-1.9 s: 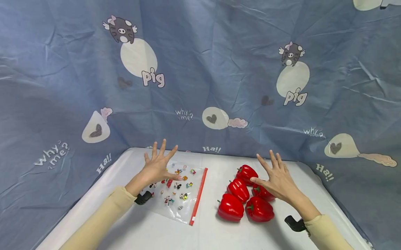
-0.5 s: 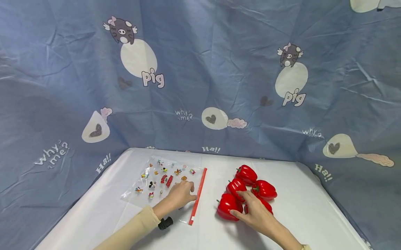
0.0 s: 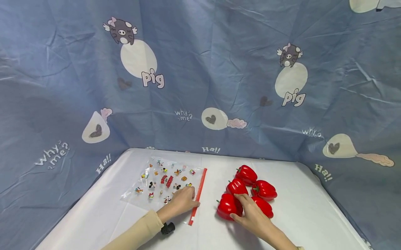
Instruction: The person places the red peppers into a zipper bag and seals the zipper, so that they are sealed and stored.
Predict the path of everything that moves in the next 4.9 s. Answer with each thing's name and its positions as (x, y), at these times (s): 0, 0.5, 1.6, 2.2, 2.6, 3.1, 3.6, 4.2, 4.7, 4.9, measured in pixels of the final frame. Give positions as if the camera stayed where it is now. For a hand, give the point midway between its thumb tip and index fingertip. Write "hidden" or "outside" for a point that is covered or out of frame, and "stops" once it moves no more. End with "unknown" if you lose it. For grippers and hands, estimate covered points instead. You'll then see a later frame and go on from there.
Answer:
red bell pepper: (229, 207) (228, 207) (226, 208) (224, 209) (223, 209) (222, 209) (219, 201) (211, 194) (207, 193) (206, 193)
left hand: (192, 201) (188, 202) (183, 194) (183, 196) (183, 196) (183, 196) (183, 196) stops
right hand: (228, 205) (227, 207) (226, 209) (224, 209) (223, 210) (222, 209) (219, 201) (210, 195) (207, 193) (206, 193)

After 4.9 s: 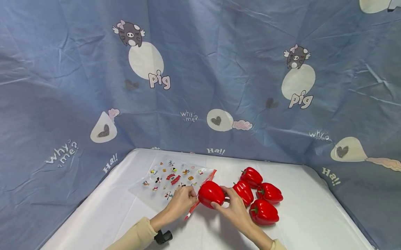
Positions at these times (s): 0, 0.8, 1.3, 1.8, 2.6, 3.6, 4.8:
red bell pepper: (211, 194) (210, 199) (210, 201) (210, 201) (209, 202) (205, 200) (197, 199)
left hand: (190, 198) (189, 197) (192, 195) (194, 197) (196, 199) stops
right hand: (211, 194) (210, 199) (210, 201) (210, 201) (211, 202) (206, 199) (199, 201)

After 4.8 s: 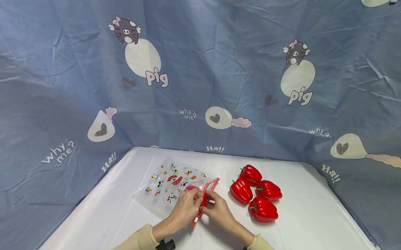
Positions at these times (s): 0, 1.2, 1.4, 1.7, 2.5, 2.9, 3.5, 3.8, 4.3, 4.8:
right hand: (197, 200) (195, 201) (198, 200) (201, 202) (213, 212) (218, 216) (235, 215) (243, 210) (254, 205) (263, 205)

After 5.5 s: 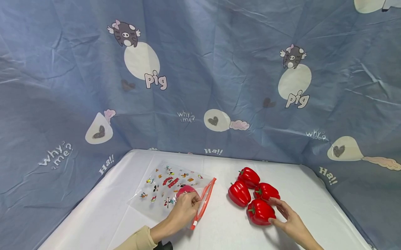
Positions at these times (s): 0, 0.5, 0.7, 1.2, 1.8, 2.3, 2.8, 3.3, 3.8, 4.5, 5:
red bell pepper: (261, 212) (261, 212) (262, 212) (261, 212) (262, 212) (262, 212) (262, 211) (261, 209) (259, 207) (253, 205) (239, 201)
right hand: (263, 208) (263, 210) (263, 212) (263, 213) (263, 213) (263, 212) (264, 211) (263, 209) (260, 206) (254, 204) (241, 201)

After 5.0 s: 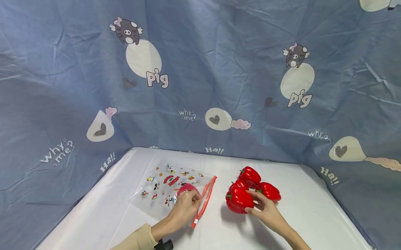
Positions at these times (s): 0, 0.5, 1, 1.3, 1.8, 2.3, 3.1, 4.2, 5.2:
red bell pepper: (188, 194) (188, 194) (188, 194) (188, 194) (188, 194) (188, 194) (188, 194) (181, 186) (181, 182)
red bell pepper: (240, 201) (230, 199) (223, 201) (219, 202) (214, 203) (212, 203) (210, 204) (202, 203) (194, 201)
right hand: (241, 200) (231, 199) (223, 200) (220, 201) (215, 201) (212, 202) (210, 201) (204, 203) (197, 203)

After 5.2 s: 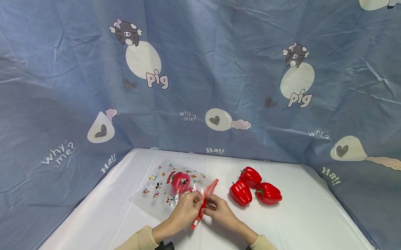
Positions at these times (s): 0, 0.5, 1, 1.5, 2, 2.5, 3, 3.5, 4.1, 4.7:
red bell pepper: (195, 201) (189, 198) stops
right hand: (197, 203) (194, 205) (195, 205) (206, 200) (217, 194) (229, 191) (238, 187) (240, 189) (240, 194) (240, 195)

